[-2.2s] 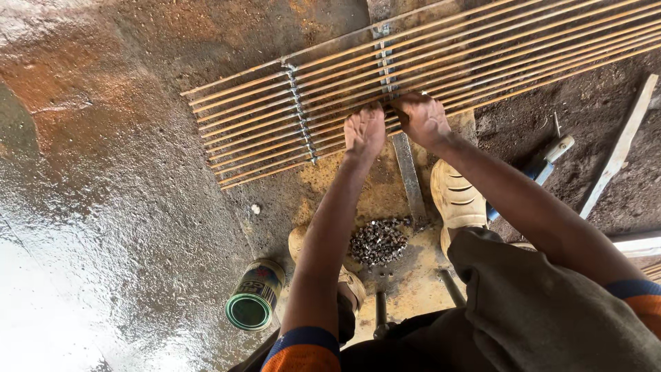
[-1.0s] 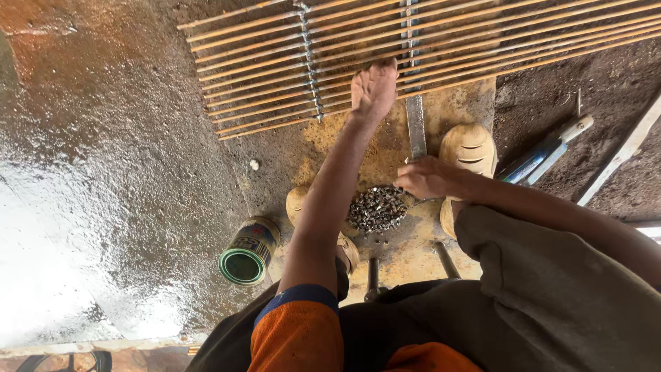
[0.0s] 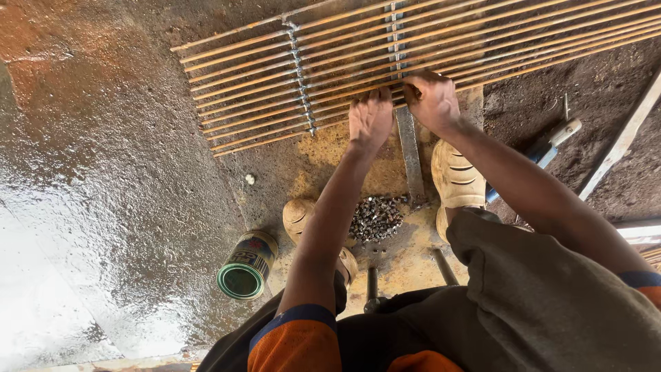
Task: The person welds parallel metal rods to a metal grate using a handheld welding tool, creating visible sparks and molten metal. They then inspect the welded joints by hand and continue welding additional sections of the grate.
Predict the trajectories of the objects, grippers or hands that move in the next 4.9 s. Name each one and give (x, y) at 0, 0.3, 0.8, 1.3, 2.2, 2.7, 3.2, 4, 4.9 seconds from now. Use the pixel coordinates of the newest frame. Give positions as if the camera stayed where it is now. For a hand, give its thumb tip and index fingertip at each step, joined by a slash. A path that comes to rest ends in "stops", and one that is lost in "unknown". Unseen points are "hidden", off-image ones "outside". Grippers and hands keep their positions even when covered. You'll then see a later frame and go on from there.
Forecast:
left hand: (388, 102)/(383, 99) (389, 96)/(385, 108) (384, 95)/(381, 95) (384, 87)/(385, 99) (383, 97)/(384, 98) (384, 105)/(385, 92) (389, 104)/(384, 110) (381, 114)/(379, 104) (385, 101)/(379, 108)
right hand: (403, 84)/(411, 77) (403, 83)/(404, 82) (413, 95)/(406, 93) (397, 198)/(394, 194) (423, 98)/(420, 93) (415, 87)/(414, 84) (414, 88)/(418, 79) (412, 109)/(404, 100) (408, 200)/(408, 196)

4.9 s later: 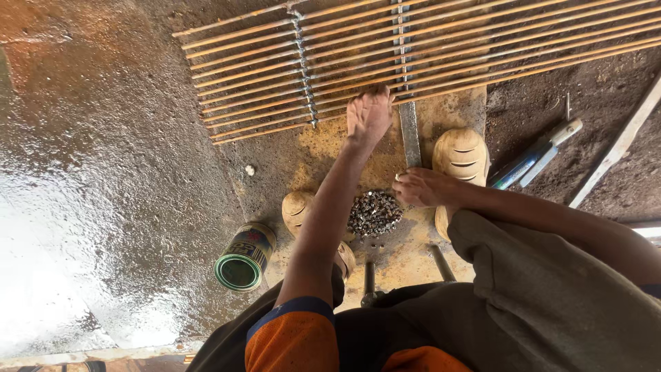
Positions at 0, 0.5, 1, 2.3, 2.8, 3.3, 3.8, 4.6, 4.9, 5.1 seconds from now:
left hand: (387, 95)/(381, 102) (386, 102)/(383, 105) (383, 115)/(381, 100) (385, 118)/(383, 95) (381, 115)/(381, 103) (386, 107)/(380, 102) (387, 110)/(380, 107) (375, 110)/(377, 100) stops
right hand: (406, 196)/(406, 192) (406, 141)/(403, 144) (421, 105)/(419, 103) (419, 102)/(417, 98) (416, 119)/(411, 98) (404, 199)/(410, 193) (402, 181)/(399, 185) (421, 115)/(421, 110) (415, 102)/(416, 104) (407, 103)/(413, 101)

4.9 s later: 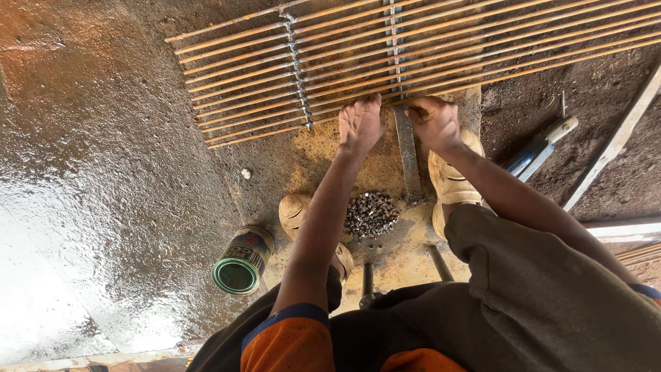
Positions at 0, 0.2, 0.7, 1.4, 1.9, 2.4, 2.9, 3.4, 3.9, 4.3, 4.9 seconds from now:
blue welding electrode holder: (536, 152) (536, 152) (536, 152) (536, 152) (536, 152) (532, 166) (529, 112) (431, 63) (418, 46) stops
left hand: (371, 115)/(372, 105) (371, 115)/(373, 106) (372, 117)/(372, 105) (380, 90)/(380, 90) outside unknown
right hand: (410, 104)/(411, 106) (402, 105)/(408, 103) (411, 112)/(403, 109) (517, 119)/(514, 118) (475, 179)/(491, 168) (451, 186)/(468, 168) (503, 139)/(528, 97) (438, 114)/(465, 68) (438, 116)/(456, 62) (433, 115)/(456, 61) (439, 115)/(460, 62)

